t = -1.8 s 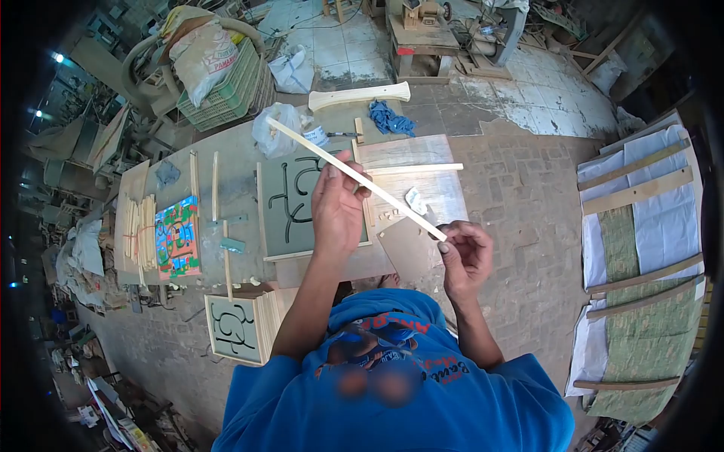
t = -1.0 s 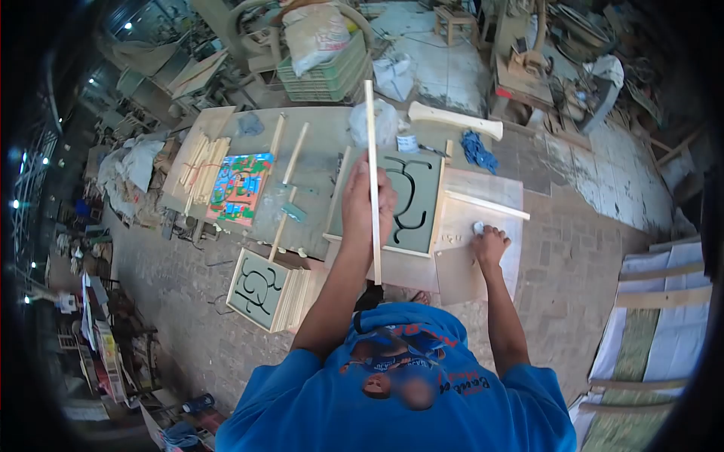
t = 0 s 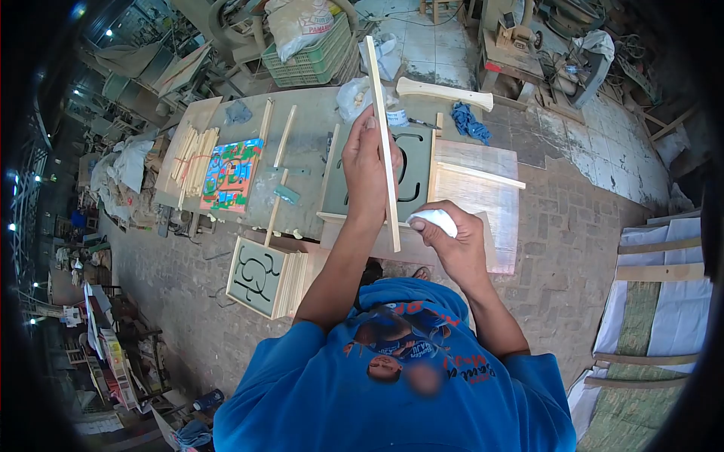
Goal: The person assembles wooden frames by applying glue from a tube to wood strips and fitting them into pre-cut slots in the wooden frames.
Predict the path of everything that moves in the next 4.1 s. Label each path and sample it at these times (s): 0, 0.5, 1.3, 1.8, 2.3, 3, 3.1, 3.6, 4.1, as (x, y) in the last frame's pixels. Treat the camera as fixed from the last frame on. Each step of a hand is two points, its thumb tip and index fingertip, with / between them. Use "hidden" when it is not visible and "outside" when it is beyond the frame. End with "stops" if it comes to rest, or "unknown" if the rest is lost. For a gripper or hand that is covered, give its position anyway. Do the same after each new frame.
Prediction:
long thin wood strip: (385, 144) (386, 148) (386, 146) (377, 142) (421, 150) (457, 165) stops
white glue tube: (436, 221) (426, 217) (427, 228) (447, 226) (503, 153) (522, 132) (524, 132) (515, 142) (495, 162)
left hand: (375, 121)/(379, 106) (373, 125)/(378, 112) (373, 122)/(378, 112) (368, 122)/(368, 107) (406, 152)/(417, 136) (441, 173)/(452, 157) stops
right hand: (412, 227)/(412, 213) (403, 217)/(409, 211) (405, 227)/(412, 220) (421, 230)/(427, 222) (483, 144)/(484, 137) (504, 115)/(510, 110) (506, 113)/(511, 109) (495, 124)/(503, 121) (476, 149)/(485, 141)

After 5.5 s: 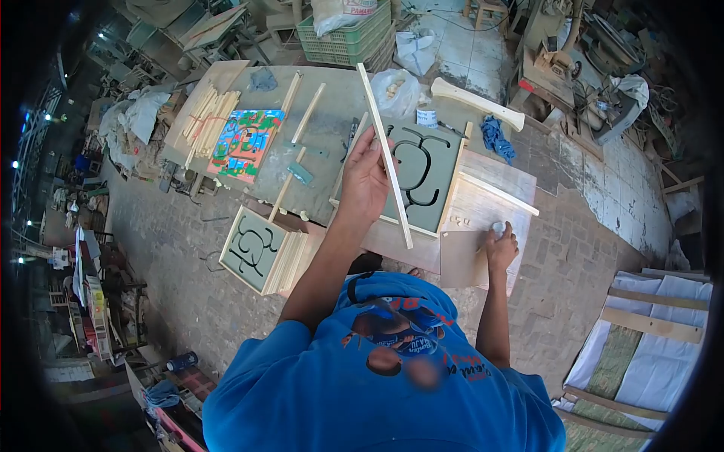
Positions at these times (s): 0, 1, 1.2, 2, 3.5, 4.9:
long thin wood strip: (387, 155) (383, 103) (415, 94) (402, 119) (396, 113) (415, 132)
left hand: (376, 143)/(378, 125) (349, 113)/(359, 109) (331, 103)/(338, 101) (357, 108)/(360, 104) (362, 113)/(365, 105) (364, 109)/(367, 112)
right hand: (491, 233)/(508, 223) (392, 135)/(390, 128) (431, 116)/(430, 109) (437, 121)/(431, 111) (435, 128)/(429, 116) (460, 138)/(458, 133)

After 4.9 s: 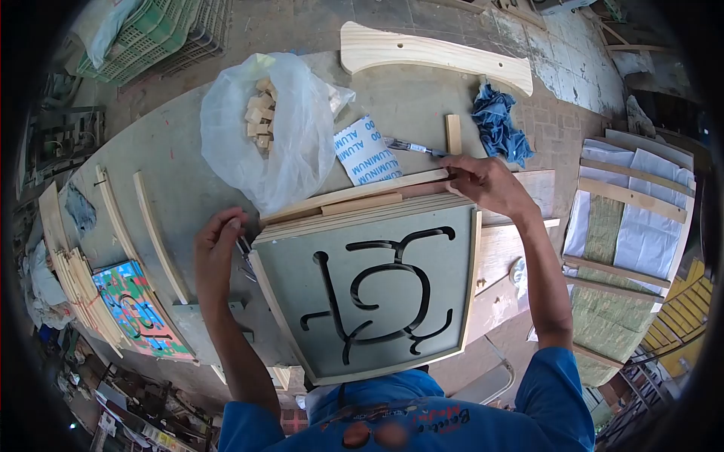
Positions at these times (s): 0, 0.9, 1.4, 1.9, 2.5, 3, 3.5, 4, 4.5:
long thin wood strip: (356, 193) (344, 195) (339, 211) (354, 224) (361, 227) (365, 227) (366, 227) (361, 229) (356, 227)
left hand: (233, 219)/(240, 211) (239, 223)/(246, 211) (211, 253)/(217, 243) (228, 265)/(228, 246) (235, 266)/(233, 248) (235, 267)/(233, 248) (239, 266)/(238, 250) (244, 260)/(242, 249) (247, 260)/(239, 242)
right hand: (457, 184)/(446, 165) (451, 180)/(443, 166) (484, 187)/(476, 176) (486, 205)/(487, 197) (494, 208)/(483, 200) (489, 216)/(482, 205) stops

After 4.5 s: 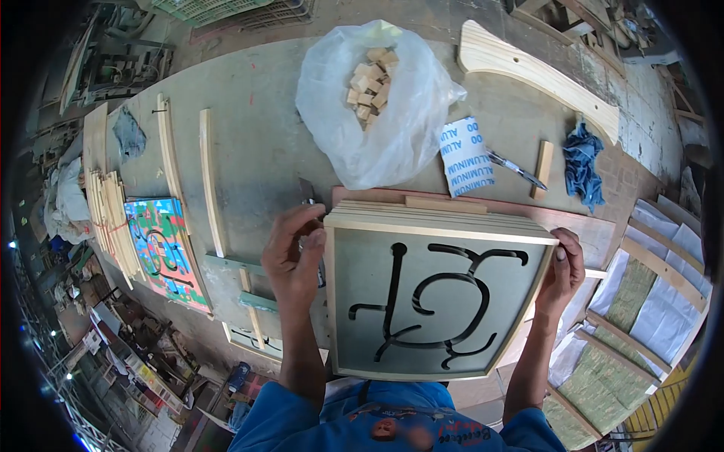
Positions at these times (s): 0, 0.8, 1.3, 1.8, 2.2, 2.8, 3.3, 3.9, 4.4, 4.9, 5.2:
long thin wood strip: (445, 228) (446, 232) (456, 229) (452, 214) stops
left hand: (319, 232)/(316, 210) (320, 232)/(320, 214) (313, 228)/(314, 210) (274, 330)/(277, 329) (316, 394)/(315, 385) (324, 401)/(321, 394) (324, 397)/(318, 389) (333, 384)/(303, 379) (335, 380)/(305, 372) stops
right hand: (559, 250)/(556, 235) (557, 253)/(556, 236) (566, 253)/(563, 233) (561, 351)/(550, 349) (525, 398)/(515, 398) (490, 419)/(485, 413) (453, 428)/(452, 418) (371, 403)/(375, 393) (330, 368)/(341, 364) stops

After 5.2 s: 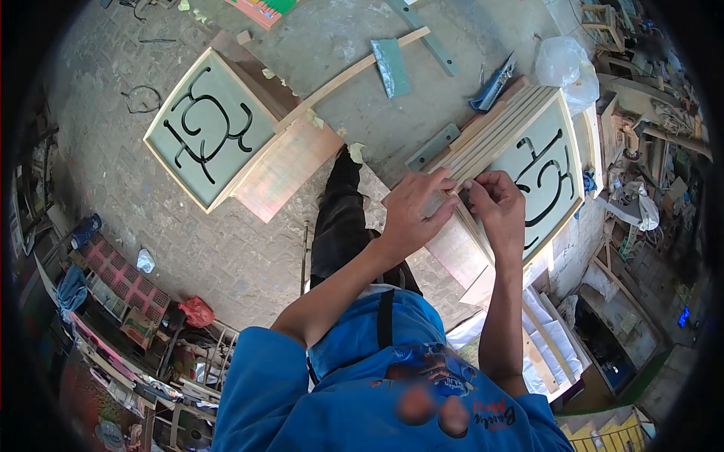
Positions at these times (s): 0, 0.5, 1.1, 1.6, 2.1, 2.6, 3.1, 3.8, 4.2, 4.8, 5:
left hand: (451, 202)/(447, 166) (454, 202)/(439, 157) (452, 201)/(448, 163) (501, 150)/(511, 131) (532, 121)/(539, 103) (528, 122)/(535, 104) (529, 124)/(536, 103) (528, 125)/(534, 104) (531, 106)/(538, 87) (553, 97)/(562, 60) (549, 98)/(559, 63)
right hand: (472, 182)/(476, 185) (470, 182)/(476, 186) (468, 185)/(476, 187) (529, 162)/(523, 168) (562, 112)/(554, 115) (555, 102)/(547, 107) (553, 102)/(547, 107) (554, 101)/(546, 107) (579, 121)/(574, 120) (602, 155)/(598, 153) (602, 162)/(597, 160)

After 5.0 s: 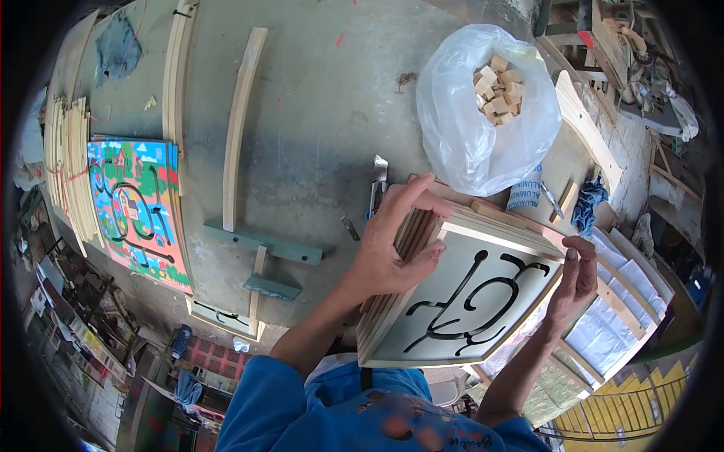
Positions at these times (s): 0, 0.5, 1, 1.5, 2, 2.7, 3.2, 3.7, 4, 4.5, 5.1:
left hand: (431, 244)/(427, 172) (434, 245)/(421, 163) (435, 246)/(420, 173) (353, 237)/(340, 220) (573, 288)/(585, 275) (565, 274)/(581, 255) stops
right hand: (573, 250)/(568, 243) (576, 254)/(572, 241) (603, 282)/(596, 269) (589, 292)/(585, 292) (546, 324)/(548, 325) (522, 335)/(530, 325) (522, 334)/(528, 324) (498, 353)/(504, 347) (471, 365)/(487, 352) (476, 357)/(486, 354) (477, 358)/(488, 354)

